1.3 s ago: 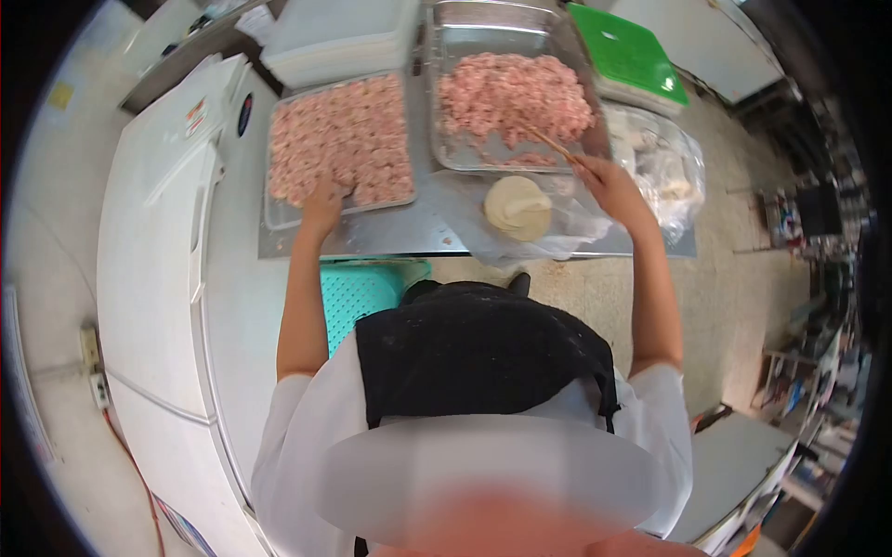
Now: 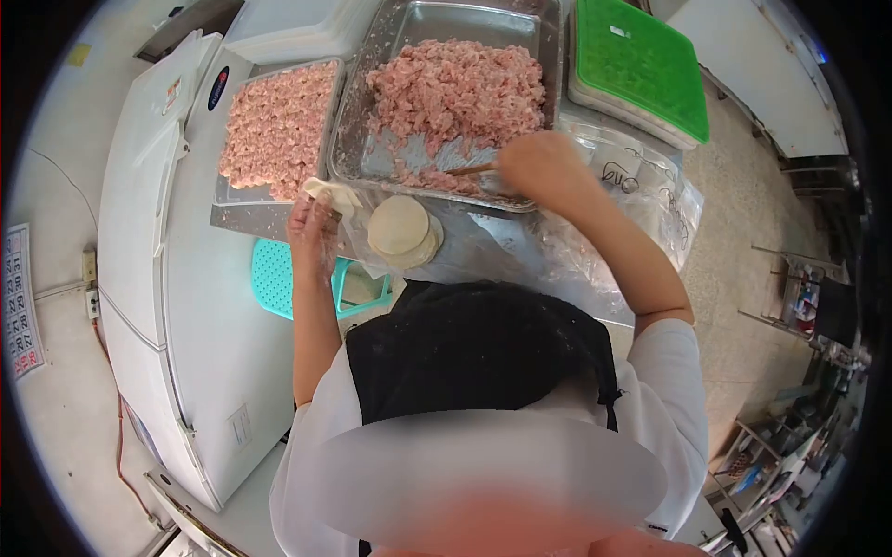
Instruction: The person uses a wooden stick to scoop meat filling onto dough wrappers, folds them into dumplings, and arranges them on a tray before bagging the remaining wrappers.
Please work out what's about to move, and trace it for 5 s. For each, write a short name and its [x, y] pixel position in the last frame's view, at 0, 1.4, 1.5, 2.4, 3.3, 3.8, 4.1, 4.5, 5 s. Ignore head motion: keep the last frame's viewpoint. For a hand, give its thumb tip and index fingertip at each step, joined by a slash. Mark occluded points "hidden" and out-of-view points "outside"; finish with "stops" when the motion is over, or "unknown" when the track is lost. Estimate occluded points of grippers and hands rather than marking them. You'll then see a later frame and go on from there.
wooden stick: [474, 170] [442, 128] [441, 124] [497, 117] [527, 94] [499, 110] [459, 150] [300, 186] [309, 188]
round dumpling wrapper: [332, 195] [379, 107] [389, 103] [417, 109] [409, 106] [401, 107] [362, 150] [264, 182] [199, 190]
left hand: [320, 197]/[325, 181] [321, 77]/[384, 65] [333, 75]/[385, 69] [431, 138]/[425, 93] [440, 115]/[427, 81] [431, 133]/[426, 112] [395, 168]/[387, 105] [284, 215]/[288, 169] [207, 208]/[204, 181]
right hand: [515, 169]/[522, 169] [486, 165]/[484, 137] [487, 168]/[485, 142] [538, 134]/[519, 117] [564, 122]/[557, 109] [543, 136]/[534, 123] [519, 172]/[503, 155] [356, 204]/[352, 175] [330, 219]/[335, 195]

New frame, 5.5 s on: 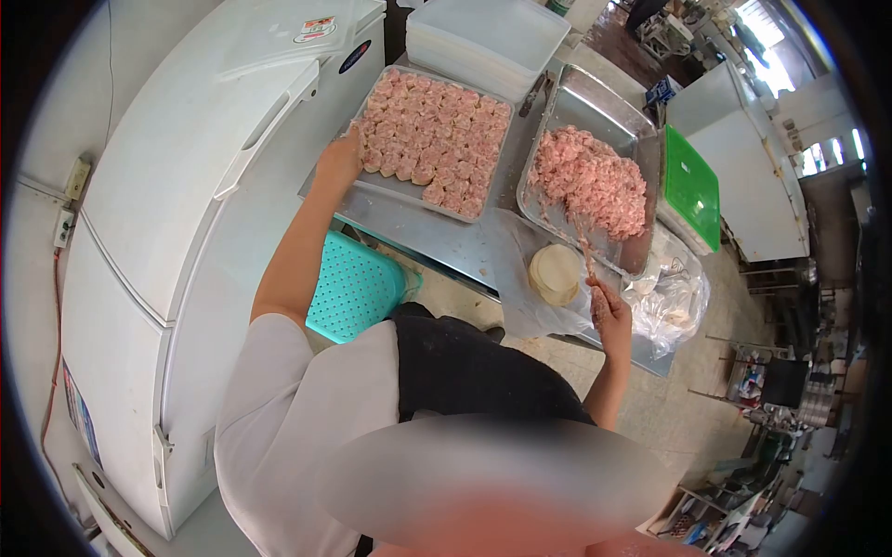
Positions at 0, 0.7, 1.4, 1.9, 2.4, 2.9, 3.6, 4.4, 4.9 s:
wooden stick: [585, 251] [606, 252] [627, 274] [620, 259] [640, 199] [620, 215] [589, 240] [621, 206] [647, 218]
round dumpling wrapper: [556, 269] [556, 269] [556, 269] [556, 269] [556, 269] [563, 257] [515, 190] [596, 166] [577, 182]
left hand: [354, 158]/[350, 128] [355, 173]/[356, 130] [395, 174]/[404, 130] [418, 186]/[436, 137] [557, 266]/[566, 248] [571, 264]/[565, 261] [528, 180]/[520, 171] [583, 137]/[617, 150] [592, 167]/[589, 168]
right hand: [593, 290]/[589, 281] [613, 289]/[608, 280] [628, 321]/[623, 311] [627, 303]/[625, 294] [655, 219]/[655, 221] [629, 235]/[628, 235] [611, 255]/[609, 257] [630, 231]/[627, 218] [658, 247]/[655, 232]

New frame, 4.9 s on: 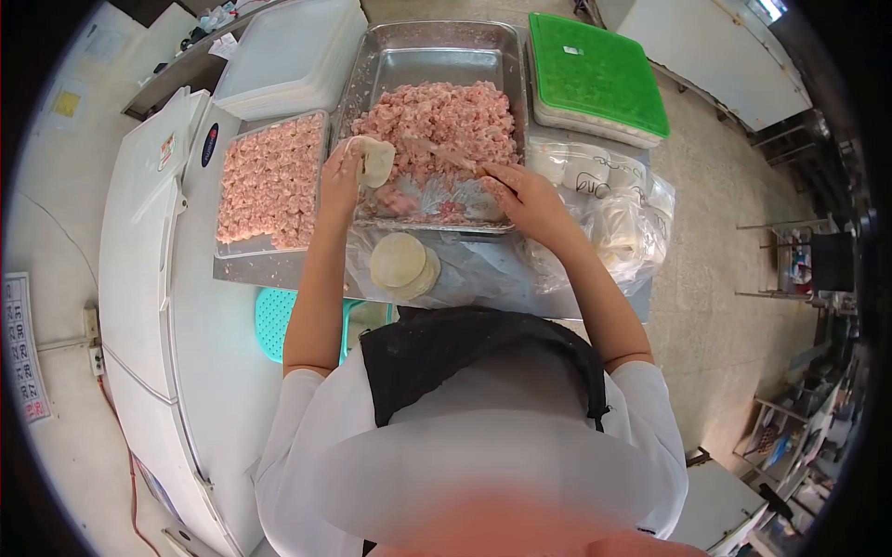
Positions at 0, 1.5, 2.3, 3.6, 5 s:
wooden stick: [454, 159] [444, 218] [406, 214] [450, 211] [396, 172]
round dumpling wrapper: [372, 162] [391, 239] [307, 227] [311, 177] [356, 165]
left hand: [356, 146]/[369, 143] [381, 258]/[383, 245] [293, 229]/[293, 219] [267, 181]/[292, 166] [300, 151]/[344, 134]
right hand: [488, 187]/[485, 167] [478, 223]/[488, 224] [428, 220]/[437, 218] [483, 204]/[492, 207] [432, 188]/[423, 170]

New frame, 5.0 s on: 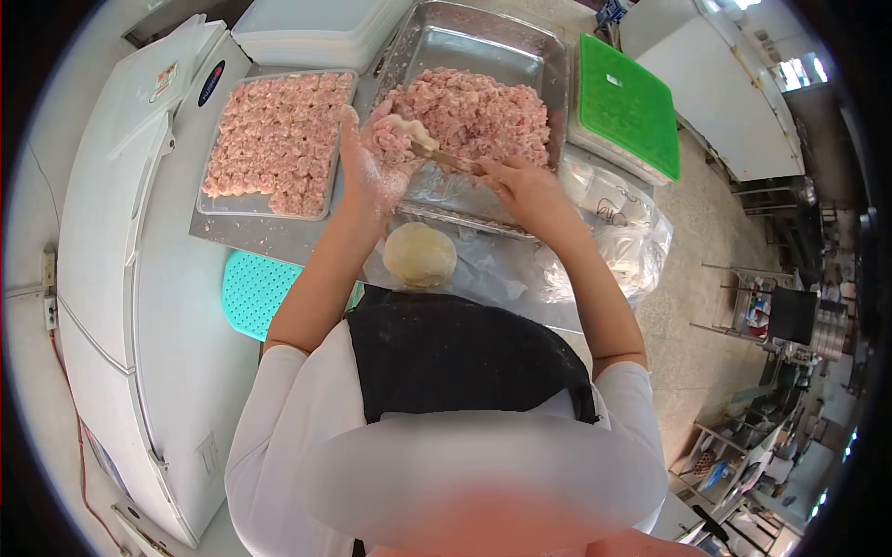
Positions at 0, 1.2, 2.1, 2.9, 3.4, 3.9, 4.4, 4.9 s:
wooden stick: [449, 160] [540, 144] [548, 139] [478, 178] [477, 167] [525, 186] [471, 195] [419, 197]
round dumpling wrapper: [399, 141] [459, 129] [457, 129] [391, 153] [345, 141] [273, 165] [253, 189] hidden
left hand: [348, 110]/[399, 104] [480, 153]/[468, 125] [445, 118]/[481, 120] [405, 190]/[403, 128] [366, 181]/[367, 135] [263, 171]/[273, 137] [257, 199]/[248, 176] [255, 208]/[257, 176]
right hand: [486, 186]/[476, 165] [571, 159]/[562, 148] [586, 166]/[576, 158] [522, 208]/[516, 184] [517, 216]/[512, 194] [547, 230]/[534, 220] [496, 244]/[485, 234] [447, 249]/[439, 239]

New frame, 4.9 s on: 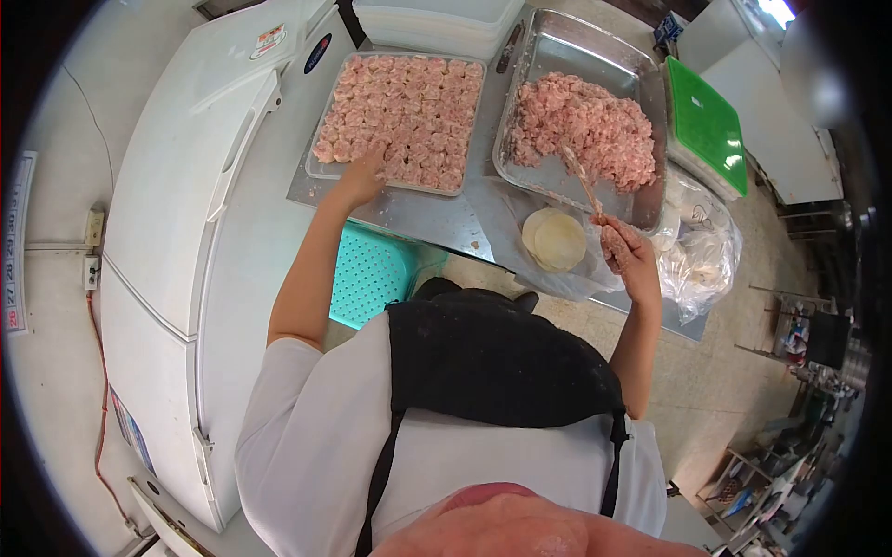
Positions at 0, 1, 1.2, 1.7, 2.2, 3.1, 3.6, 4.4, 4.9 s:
wooden stick: [583, 181] [609, 208] [626, 167] [592, 202] [625, 136] [684, 154] [662, 146] [650, 160] [574, 150]
round dumpling wrapper: [556, 238] [561, 239] [552, 232] [515, 166] [548, 115] [605, 118] [595, 136] [577, 136] [445, 122]
left hand: [380, 176]/[383, 145] [583, 249]/[588, 234] [569, 249]/[570, 238] [526, 157]/[527, 153] [554, 93]/[553, 95] [636, 101]/[622, 93] [636, 161]/[630, 138] [617, 162]/[608, 134] [464, 135]/[472, 120]
right hand: [607, 229]/[595, 221] [633, 218]/[630, 218] [642, 179]/[640, 180] [614, 212]/[618, 215] [637, 156]/[620, 157] [699, 173]/[687, 164] [687, 174]/[677, 160] [685, 191]/[680, 173] [609, 192]/[601, 171]

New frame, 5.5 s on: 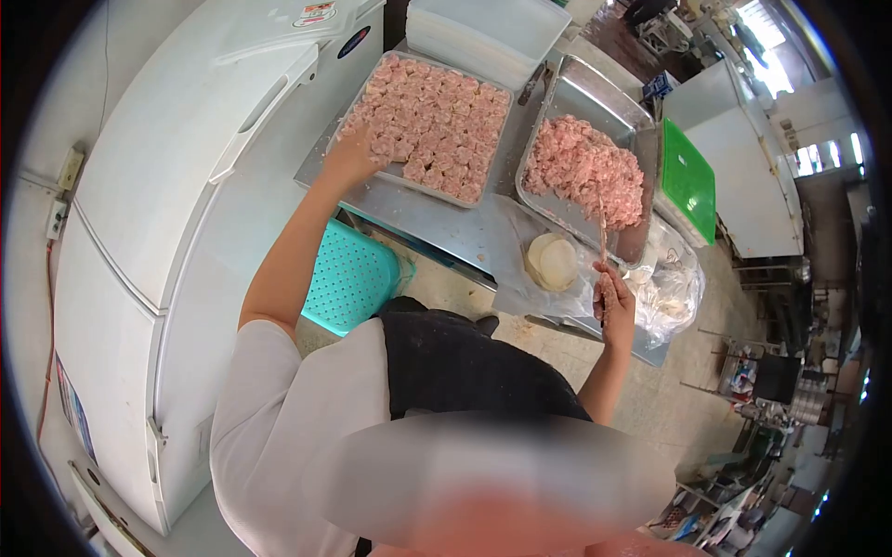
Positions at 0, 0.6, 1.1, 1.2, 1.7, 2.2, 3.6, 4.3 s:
wooden stick: [604, 234] [598, 242] [591, 209] [581, 194] [565, 218] [572, 223] [675, 197] [648, 201]
round dumpling wrapper: [360, 142] [368, 153] [377, 146] hidden hidden hidden hidden hidden
round dumpling wrapper: [555, 260] [555, 260] [555, 260] [555, 260] [560, 260] [558, 262] [616, 163] [587, 173]
left hand: [383, 155]/[370, 120] [378, 166]/[388, 134] [380, 159]/[387, 129] [438, 173]/[442, 146] [571, 276]/[577, 258] [570, 269]/[571, 256] [639, 153]/[628, 146] [613, 190]/[608, 168]
right hand: [605, 275]/[596, 265] [598, 288]/[590, 277] [613, 239]/[610, 223] [603, 217]/[598, 203] [585, 226]/[572, 217] [591, 233]/[577, 228] [684, 221]/[676, 207] [662, 224]/[660, 206]

